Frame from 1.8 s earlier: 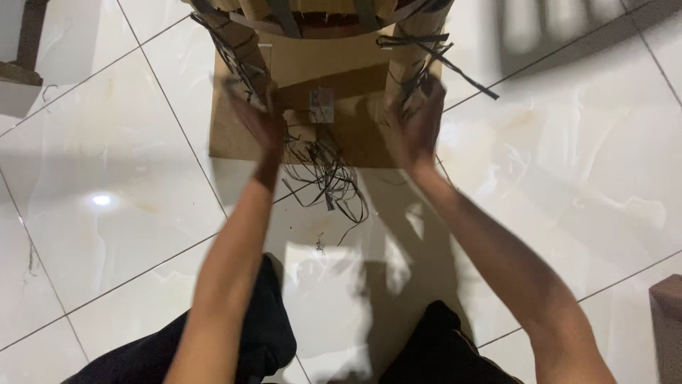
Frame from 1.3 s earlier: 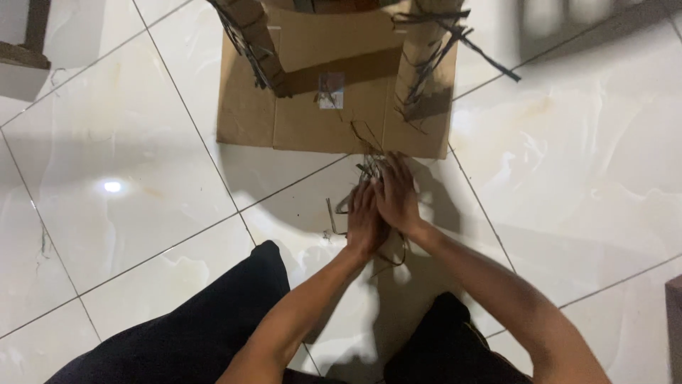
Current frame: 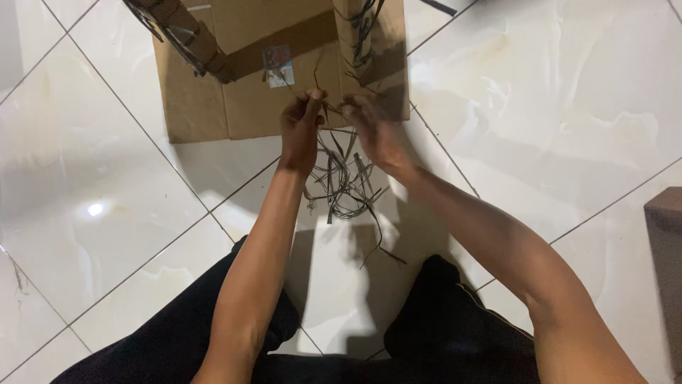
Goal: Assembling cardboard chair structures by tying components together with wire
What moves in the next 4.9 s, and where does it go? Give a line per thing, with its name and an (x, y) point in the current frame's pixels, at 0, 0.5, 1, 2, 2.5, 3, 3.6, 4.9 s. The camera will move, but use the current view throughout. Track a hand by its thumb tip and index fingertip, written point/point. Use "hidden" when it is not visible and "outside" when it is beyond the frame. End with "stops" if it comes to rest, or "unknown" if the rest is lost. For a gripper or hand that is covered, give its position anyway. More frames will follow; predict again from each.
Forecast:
single black tie string: (330, 107) (327, 104) (466, 46) (367, 41) (375, 76) (378, 70) (389, 77) (410, 83)
left hand: (318, 93)/(323, 96) (284, 98)/(284, 102) (312, 64)/(289, 35) (337, 46)/(338, 46) (341, 85)/(339, 84) (348, 90)/(347, 89) (395, 107)/(392, 110) (398, 83)/(401, 81)
right hand: (348, 113)/(341, 108) (350, 111)/(348, 114) (479, 19)/(469, 16) (394, 48)/(392, 50) (401, 86)/(401, 85) (402, 71)/(398, 67) (388, 88)/(381, 69) (416, 88)/(419, 84)

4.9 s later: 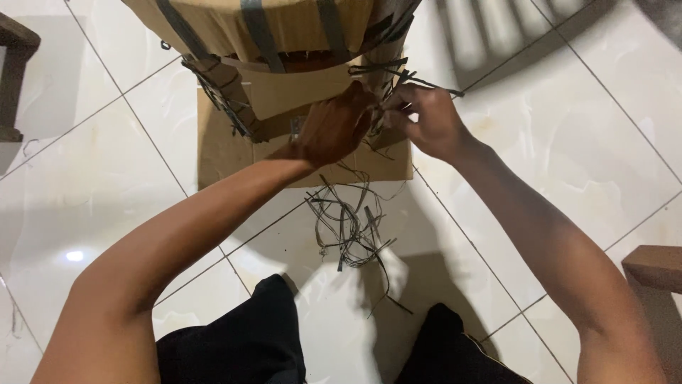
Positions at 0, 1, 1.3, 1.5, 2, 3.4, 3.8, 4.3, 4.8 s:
single black tie string: (382, 108) (371, 92) (380, 80) (376, 89) (373, 92) (356, 96) (361, 95) (361, 101) (370, 101)
left hand: (371, 108)/(373, 105) (339, 72)/(348, 79) (350, 81)/(353, 88) (348, 102)/(351, 102) (367, 98)/(368, 89) (350, 93)/(341, 95) (367, 100)/(352, 96) (358, 110)/(350, 102) (358, 103)/(369, 96)
right hand: (386, 112)/(389, 109) (406, 88)/(400, 93) (407, 83)/(407, 88) (406, 93)/(403, 97) (385, 101)/(378, 92) (375, 90)/(369, 93) (357, 104)/(356, 104) (367, 99)/(366, 101) (373, 112)/(372, 106)

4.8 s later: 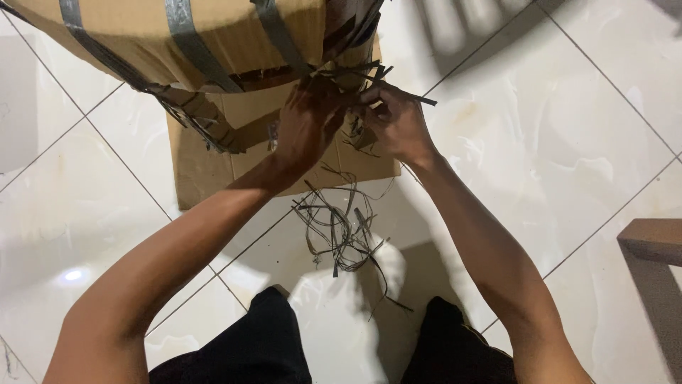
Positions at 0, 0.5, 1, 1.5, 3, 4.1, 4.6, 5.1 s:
bunch of black tie strings: (341, 229) (341, 229) (341, 229) (341, 229) (341, 229) (351, 242) (384, 252) (370, 258)
single black tie string: (356, 99) (360, 89) (357, 84) (355, 88) hidden hidden hidden hidden
left hand: (344, 102)/(354, 94) (355, 94)/(348, 93) (353, 83)/(349, 99) (347, 85)/(348, 91) (269, 156)/(271, 140) (262, 181)/(269, 152) (271, 184)/(279, 159) (272, 186)/(277, 166)
right hand: (360, 111)/(359, 104) (367, 97)/(367, 89) (364, 91)/(366, 93) (358, 97)/(360, 97) (351, 221)/(341, 192) (317, 255)/(316, 224) (352, 298)/(330, 243) (347, 275)/(339, 256)

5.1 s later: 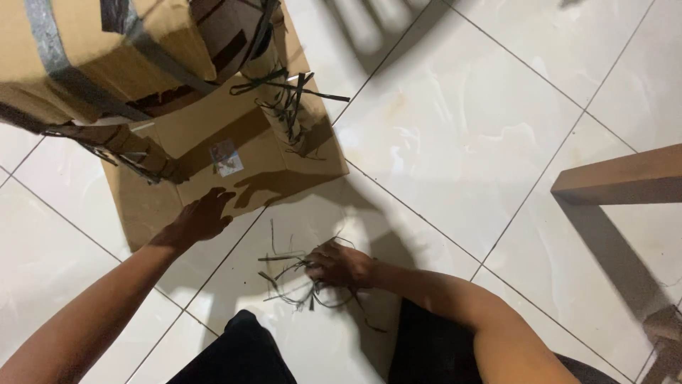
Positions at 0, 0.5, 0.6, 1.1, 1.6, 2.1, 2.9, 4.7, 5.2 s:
cardboard-wrapped chair: (128, 53) (128, 53) (128, 53) (128, 53) (128, 53) (128, 53) (128, 53) (184, 75) (264, 43)
bunch of black tie strings: (314, 274) (301, 242) (304, 226) (275, 204) (261, 199) (252, 169) (314, 178) (363, 24) hidden
left hand: (231, 214)/(234, 192) (229, 213)/(229, 192) (231, 210)/(231, 185) (320, 209)/(305, 160) (302, 180)/(301, 170) (270, 154)/(271, 150) (326, 225)/(328, 215) (22, 46)/outside (108, 90)/(45, 99)
right hand: (317, 288)/(308, 270) (312, 235)/(299, 228) (308, 215)/(302, 211) (294, 203)/(286, 173) (266, 190)/(276, 192) (309, 205)/(313, 193) (339, 153)/(336, 151) outside unknown

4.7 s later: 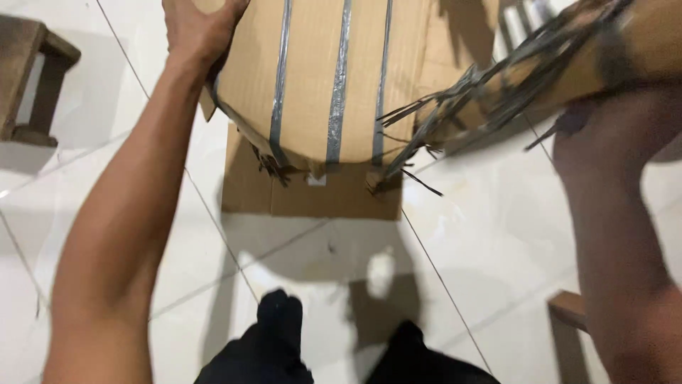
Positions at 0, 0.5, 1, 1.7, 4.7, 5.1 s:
cardboard-wrapped chair: (368, 80) (388, 60) (421, 129) (437, 177) (595, 143) (595, 143)
bunch of black tie strings: (565, 126) hidden hidden outside hidden (429, 188)
left hand: (254, 0)/outside (252, 46)/(194, 29) (279, 147)/(262, 111) (289, 131)/(277, 148) (362, 249)/(354, 246) (289, 205)/(275, 198)

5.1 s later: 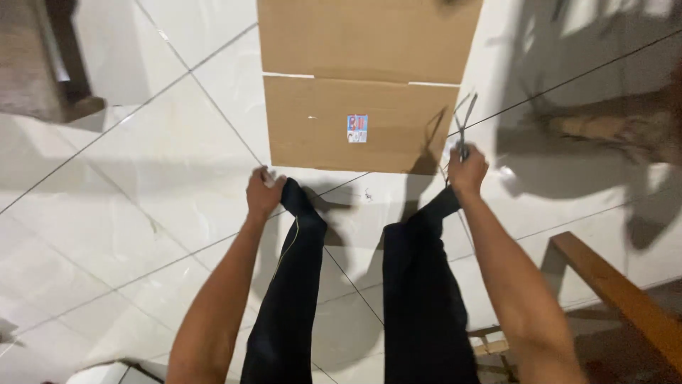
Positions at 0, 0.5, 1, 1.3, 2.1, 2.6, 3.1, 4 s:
flat cardboard sheet with sticker: (364, 69) (353, 67) (346, 89) (328, 157) (370, 251) (445, 157) (458, 123) outside
bunch of black tie strings: (462, 144) (491, 53) (436, 98) (433, 156) (497, 234) (471, 243) (543, 231) (598, 173)
left hand: (282, 178)/(264, 169) (271, 128)/(247, 129) (284, 182)/(261, 180) (247, 271)/(245, 261) (254, 318)/(242, 307) (503, 57)/(404, 41) (460, 41)/(443, 1) (601, 24)/outside
right hand: (456, 149)/(458, 151) (472, 47)/(493, 54) (435, 109)/(439, 104) (437, 170)/(439, 165) (510, 258)/(512, 231) (502, 267)/(479, 265) (576, 242)/(565, 237) (618, 189)/(635, 168)

